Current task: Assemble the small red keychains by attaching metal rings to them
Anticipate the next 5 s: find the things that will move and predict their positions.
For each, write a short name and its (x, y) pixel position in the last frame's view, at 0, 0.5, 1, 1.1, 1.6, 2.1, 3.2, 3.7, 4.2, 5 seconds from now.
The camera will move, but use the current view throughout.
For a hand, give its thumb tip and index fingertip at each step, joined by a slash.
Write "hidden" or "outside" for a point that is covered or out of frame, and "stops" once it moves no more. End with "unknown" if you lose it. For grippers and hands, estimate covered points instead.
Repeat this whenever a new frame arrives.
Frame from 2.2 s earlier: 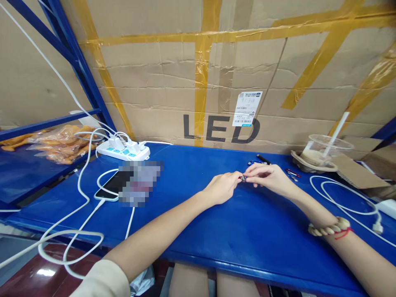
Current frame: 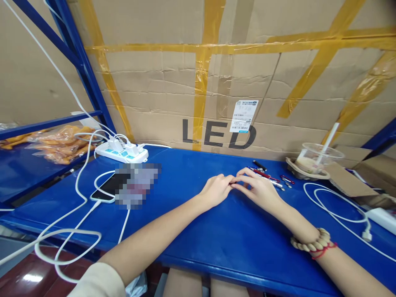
left hand: (232, 185)/(233, 183) (233, 184)/(234, 182) (234, 184)/(235, 181) (233, 184)/(234, 181) (235, 181)/(234, 178) (234, 181)/(233, 180) (233, 179)/(232, 178) (238, 185)/(233, 181) (241, 188)/(233, 185) (238, 183)/(233, 182)
right hand: (233, 185)/(232, 184) (235, 183)/(236, 183) (237, 183)/(237, 181) (238, 183)/(237, 182) (241, 177)/(235, 173) (239, 178)/(234, 176) (238, 178)/(237, 178) (239, 180)/(235, 183) (238, 181)/(235, 183) (239, 175)/(238, 176)

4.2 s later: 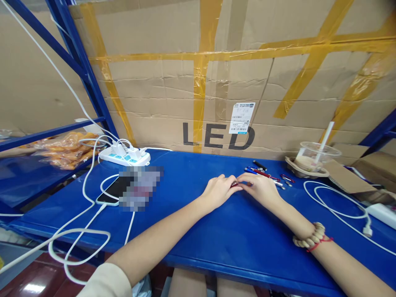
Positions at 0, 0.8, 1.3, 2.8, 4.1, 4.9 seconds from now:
right hand: (239, 181)/(236, 183) (239, 175)/(239, 176) (239, 178)/(238, 178) (239, 183)/(240, 184) (241, 183)/(241, 183) (238, 182)/(237, 181)

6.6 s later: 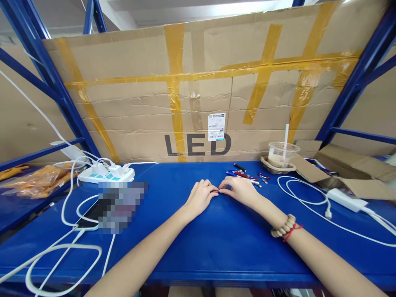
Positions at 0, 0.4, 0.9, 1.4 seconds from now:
small red keychain piece: (215, 191) (212, 184) stops
left hand: (218, 192)/(219, 192) (216, 188)/(216, 185) stops
right hand: (220, 189)/(220, 190) (220, 185)/(220, 186) (217, 181)/(217, 181) (216, 183)/(217, 184)

